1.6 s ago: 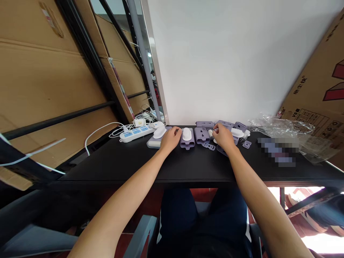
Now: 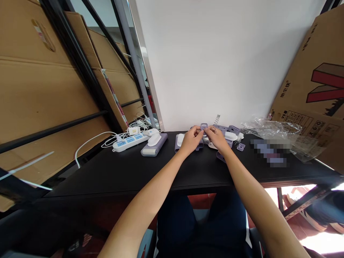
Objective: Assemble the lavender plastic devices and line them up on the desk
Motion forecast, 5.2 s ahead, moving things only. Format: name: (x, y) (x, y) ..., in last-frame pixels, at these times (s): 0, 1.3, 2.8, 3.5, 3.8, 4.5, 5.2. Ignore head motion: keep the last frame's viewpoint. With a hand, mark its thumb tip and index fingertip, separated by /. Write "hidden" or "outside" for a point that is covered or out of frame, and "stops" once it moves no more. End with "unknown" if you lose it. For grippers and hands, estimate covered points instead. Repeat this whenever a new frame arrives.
small lavender end plate: (204, 127) (197, 127) stops
metal coil spring: (217, 120) (212, 132) stops
left hand: (203, 130)/(203, 130) (195, 133)/(197, 125) (196, 134)/(197, 127) stops

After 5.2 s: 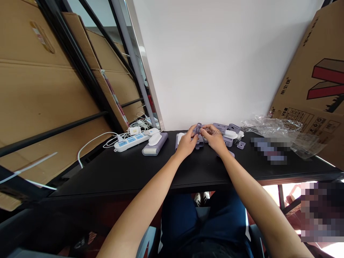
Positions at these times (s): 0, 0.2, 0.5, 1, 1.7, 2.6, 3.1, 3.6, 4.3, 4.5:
metal coil spring: (211, 132) (210, 132) (210, 132) (211, 134) (210, 138) (209, 138) (208, 139) (205, 141) (203, 141) (206, 139)
right hand: (201, 129)/(202, 129) (200, 129)/(202, 130) (200, 130)/(201, 130) (199, 132)/(200, 129) (198, 133)/(200, 129) (199, 134)/(198, 130) (199, 135)/(197, 130) (197, 137)/(194, 131) (197, 135)/(195, 128) (198, 134)/(196, 128)

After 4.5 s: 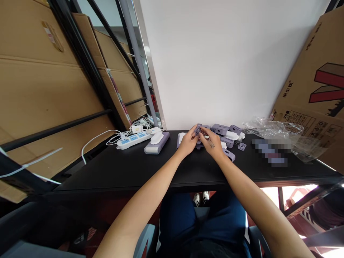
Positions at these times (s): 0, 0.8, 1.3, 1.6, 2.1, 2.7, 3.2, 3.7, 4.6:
left hand: (199, 135)/(198, 124) (198, 135)/(199, 125) (199, 135)/(198, 125) (198, 135)/(198, 125) (199, 134)/(199, 126) (198, 135)/(197, 126) (197, 133)/(198, 127) (196, 132)/(199, 127) (193, 132)/(197, 126)
right hand: (200, 134)/(198, 128) (201, 132)/(200, 128) (200, 133)/(199, 129) (200, 134)/(198, 130) (200, 135)/(198, 130) (199, 137)/(197, 131) (199, 137)/(197, 131) (197, 139)/(194, 133) (197, 141)/(193, 131)

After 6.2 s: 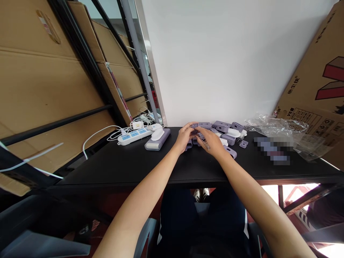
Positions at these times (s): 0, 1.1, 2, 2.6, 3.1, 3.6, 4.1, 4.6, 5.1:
metal coil spring: (203, 140) (201, 142) (201, 142) (198, 144) stops
left hand: (194, 129)/(198, 124) (194, 127)/(195, 123) (196, 125)/(196, 119) (194, 125)/(195, 118) (193, 124)/(195, 117) (193, 123)/(193, 115) (193, 124)/(194, 117) stops

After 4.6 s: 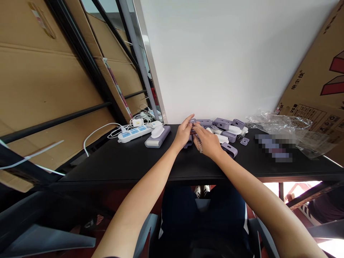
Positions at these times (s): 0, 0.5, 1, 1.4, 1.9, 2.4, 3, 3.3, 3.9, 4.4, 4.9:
small lavender end plate: (192, 122) (194, 122) (193, 123) (192, 122) (180, 117) (177, 119) (178, 119) (181, 118) (187, 120) stops
metal coil spring: (198, 141) (198, 141) (204, 136) (205, 125) (195, 111) (193, 114) (194, 114) (199, 116) (201, 122) stops
narrow lavender plastic sleeve: (230, 150) (230, 150) (230, 150) (230, 150) (230, 150) (228, 150) (225, 114) (222, 123) (218, 123) stops
left hand: (193, 122)/(194, 115) (195, 123)/(196, 115) (195, 122)/(198, 117) (196, 124)/(197, 117) (185, 116)/(182, 114) (183, 115)/(180, 115) (184, 116)/(181, 115) (188, 117)/(185, 114) (194, 121)/(190, 116) stops
right hand: (196, 137)/(192, 128) (197, 137)/(192, 128) (198, 134)/(194, 126) (200, 125)/(201, 124) (218, 123)/(217, 126) (219, 142)/(222, 140) (227, 109)/(226, 110) (225, 115)/(223, 118) (221, 116)/(215, 120) stops

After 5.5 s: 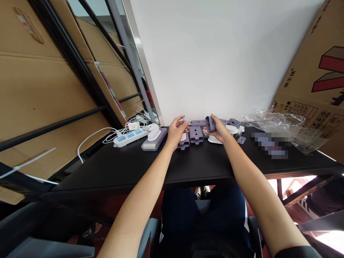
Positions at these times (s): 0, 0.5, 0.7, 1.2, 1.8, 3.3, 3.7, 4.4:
small lavender end plate: (183, 120) (184, 120) (185, 120) (187, 120) (191, 124) (191, 123) (191, 123) (190, 121)
lavender housing with white oval cap: (184, 140) (184, 140) (184, 140) (184, 140) (184, 140) (176, 145) (180, 144) (177, 128)
left hand: (190, 122)/(185, 117) (189, 121)/(185, 116) (190, 122)/(186, 117) (190, 122)/(187, 116) (184, 119)/(182, 115) (181, 145)/(182, 134) (179, 153)/(183, 136) (182, 135)/(179, 120)
right hand: (211, 116)/(208, 119) (212, 110)/(209, 116) (213, 110)/(210, 114) (209, 111)/(206, 113) (206, 115)/(209, 113) (214, 115)/(215, 117) stops

